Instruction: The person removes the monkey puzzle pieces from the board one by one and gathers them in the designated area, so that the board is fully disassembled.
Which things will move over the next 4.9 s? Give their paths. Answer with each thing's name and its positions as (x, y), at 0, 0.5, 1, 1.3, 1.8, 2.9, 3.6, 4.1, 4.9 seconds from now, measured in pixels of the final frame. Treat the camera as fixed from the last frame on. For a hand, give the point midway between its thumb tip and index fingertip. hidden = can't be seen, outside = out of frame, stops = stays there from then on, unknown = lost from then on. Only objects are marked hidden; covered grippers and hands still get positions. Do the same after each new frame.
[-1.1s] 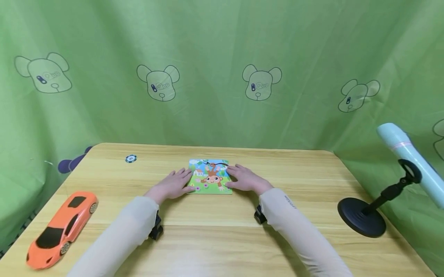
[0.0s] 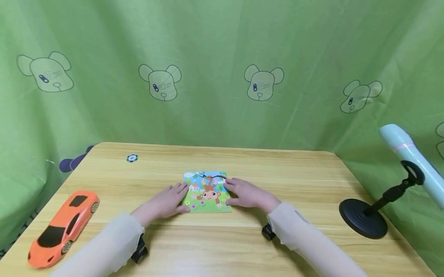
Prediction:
monkey puzzle board: (206, 192) (204, 204) stops
puzzle piece with cloud and leaves: (191, 178) (191, 178) (191, 178) (191, 178) (191, 178) (186, 191) (186, 190) (188, 190) (238, 177)
left hand: (201, 196) (197, 209) unknown
right hand: (235, 192) (235, 205) (235, 207) (231, 202) (209, 191) (198, 193) (201, 186) (205, 182) (252, 170)

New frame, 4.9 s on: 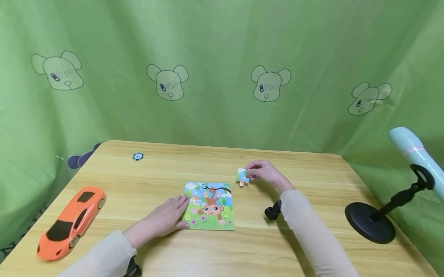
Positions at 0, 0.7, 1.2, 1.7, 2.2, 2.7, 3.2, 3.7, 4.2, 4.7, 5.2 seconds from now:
puzzle piece with monkey legs: (210, 191) (210, 191) (210, 191) (210, 191) (210, 191) (209, 189) (208, 189) (209, 189) (210, 190) (232, 181) (264, 182)
right hand: (257, 171) (262, 174) (257, 172) (228, 181) (213, 190) (212, 191) (212, 191) (216, 185) (219, 182) (246, 176) (277, 176)

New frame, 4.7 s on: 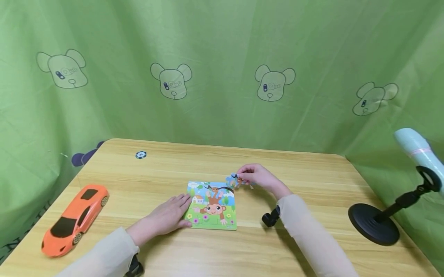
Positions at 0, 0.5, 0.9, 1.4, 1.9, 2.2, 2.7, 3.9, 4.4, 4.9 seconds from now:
puzzle piece with monkey legs: (235, 181) (267, 182) (276, 183) stops
right hand: (248, 175) (280, 176) (287, 177) (287, 176) (286, 174) (275, 172) (245, 181) (229, 195) (229, 195) (233, 184)

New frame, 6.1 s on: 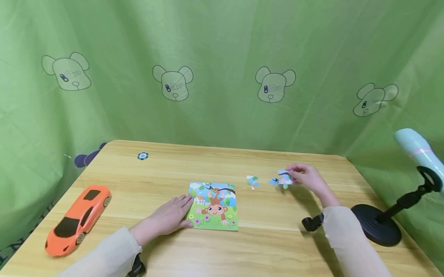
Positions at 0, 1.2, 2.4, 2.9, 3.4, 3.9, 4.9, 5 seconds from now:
puzzle piece with branch and sky: (285, 178) (308, 186) stops
right hand: (297, 171) (319, 180) (254, 172) (222, 192) (212, 200) stops

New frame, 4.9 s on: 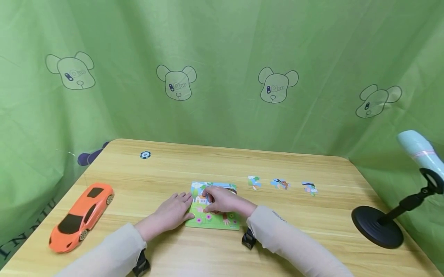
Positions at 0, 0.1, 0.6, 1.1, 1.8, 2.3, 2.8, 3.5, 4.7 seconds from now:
puzzle piece with house: (201, 201) (201, 201) (202, 200) (215, 195) (258, 205) (261, 206) (260, 206) hidden hidden
right hand: (214, 202) (214, 202) (217, 195) (231, 191) (270, 198) (273, 200) (270, 198) (243, 198) (224, 199)

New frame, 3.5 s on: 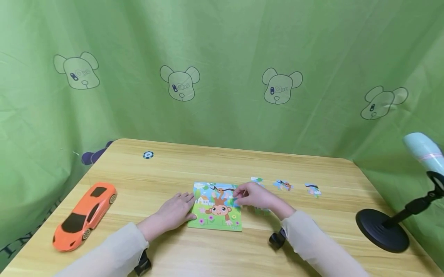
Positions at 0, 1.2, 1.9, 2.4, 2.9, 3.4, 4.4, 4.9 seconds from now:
puzzle piece with monkey face: (219, 207) (217, 205) (219, 203) (220, 202) (227, 197) (254, 195) (290, 209) (291, 211)
right hand: (245, 199) (227, 200) (227, 198) (230, 192) (243, 189) (270, 189) (302, 202) (302, 202)

